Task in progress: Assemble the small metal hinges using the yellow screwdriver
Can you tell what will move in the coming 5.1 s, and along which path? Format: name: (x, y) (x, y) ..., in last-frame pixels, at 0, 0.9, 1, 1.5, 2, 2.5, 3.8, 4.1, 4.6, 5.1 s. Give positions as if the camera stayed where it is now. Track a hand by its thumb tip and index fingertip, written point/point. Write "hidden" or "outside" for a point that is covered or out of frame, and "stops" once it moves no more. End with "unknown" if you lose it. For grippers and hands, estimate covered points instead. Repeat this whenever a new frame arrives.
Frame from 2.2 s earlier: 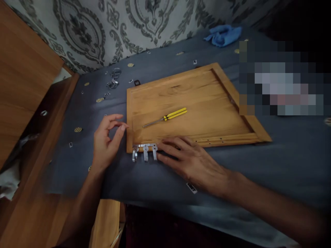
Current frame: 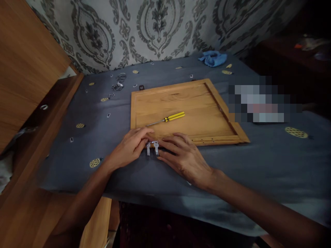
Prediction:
left hand: (146, 139)/(155, 133) (146, 139)/(155, 132) (146, 139)/(155, 133) (148, 140)/(156, 134) (147, 137)/(155, 132) (142, 130)/(149, 131) (110, 97)/(105, 93) (110, 97)/(107, 94) (113, 95)/(111, 92) (105, 90)/(103, 88)

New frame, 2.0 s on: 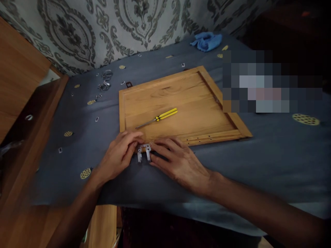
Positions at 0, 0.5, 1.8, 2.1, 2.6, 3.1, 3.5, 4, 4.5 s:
left hand: (136, 142)/(144, 136) (129, 136)/(137, 135) (97, 99)/(92, 96) (98, 100)/(94, 97) (101, 97)/(98, 94) (90, 93)/(88, 91) (124, 124)/(121, 122) (141, 142)/(144, 142) (144, 144)/(146, 146)

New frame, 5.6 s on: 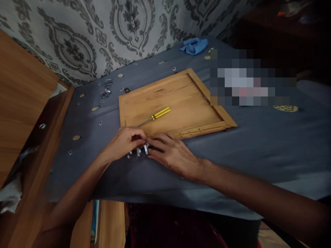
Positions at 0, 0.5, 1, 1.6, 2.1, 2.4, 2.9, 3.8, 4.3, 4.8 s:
yellow screwdriver: (153, 118) (153, 118) (153, 118) (153, 118) (153, 118) (153, 118) (153, 118) (153, 118) (151, 116) (144, 123)
left hand: (144, 140)/(144, 143) (144, 141)/(144, 144) (144, 142)/(145, 145) (140, 140)/(141, 142) (146, 156)/(142, 136) (148, 155)/(142, 133) (147, 154)/(142, 133) (148, 154)/(141, 133) (149, 154)/(141, 133) (150, 155)/(142, 135)
right hand: (147, 154)/(149, 152) (147, 154)/(148, 152) (147, 154)/(148, 152) (147, 155)/(147, 151) (148, 154)/(147, 151) (149, 154)/(148, 152) (149, 154)/(148, 152) (181, 136)/(176, 133) (165, 114)/(163, 114) (151, 86)/(159, 97)

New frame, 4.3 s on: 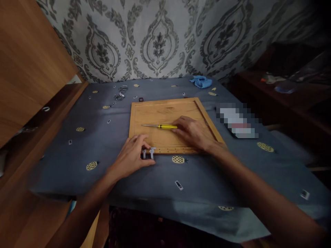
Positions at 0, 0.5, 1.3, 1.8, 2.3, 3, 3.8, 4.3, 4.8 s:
yellow screwdriver: (160, 127) (170, 130) (161, 135) (163, 134) (161, 136) (153, 133) (154, 135) stops
left hand: (152, 161)/(150, 139) (153, 162)/(150, 141) (154, 161)/(150, 142) (154, 161)/(151, 141) (153, 161)/(151, 142) (154, 162)/(150, 142) (154, 161)/(150, 142) (154, 161)/(149, 145) (154, 161)/(148, 145)
right hand: (173, 128)/(171, 128) (188, 104)/(185, 113) (171, 118)/(171, 120) (173, 115)/(174, 120) (167, 119)/(168, 121) (145, 128)/(156, 125) (149, 134)/(150, 132) (150, 134)/(148, 129) (150, 136)/(151, 127)

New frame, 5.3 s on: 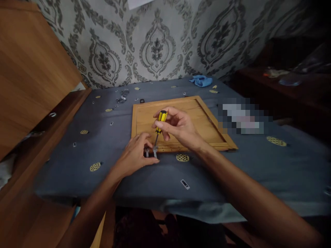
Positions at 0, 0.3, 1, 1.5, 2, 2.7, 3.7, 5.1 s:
right hand: (154, 125)/(158, 121) (152, 124)/(156, 126) (154, 120)/(160, 124) (152, 125)/(155, 121) (152, 123)/(156, 121) (154, 121)/(152, 122) (150, 125)/(164, 126) (150, 126)/(154, 126)

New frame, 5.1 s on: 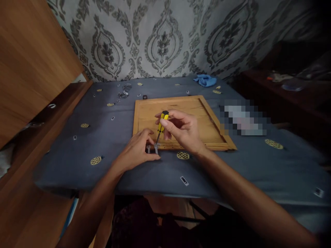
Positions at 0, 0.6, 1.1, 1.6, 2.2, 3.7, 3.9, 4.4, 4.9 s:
right hand: (157, 122)/(159, 122) (157, 124)/(163, 122) (157, 123)/(166, 120) (157, 123)/(166, 121) (158, 119)/(167, 119) (160, 114)/(167, 116) (159, 118)/(166, 118) (157, 120)/(165, 119) (151, 134)/(157, 129)

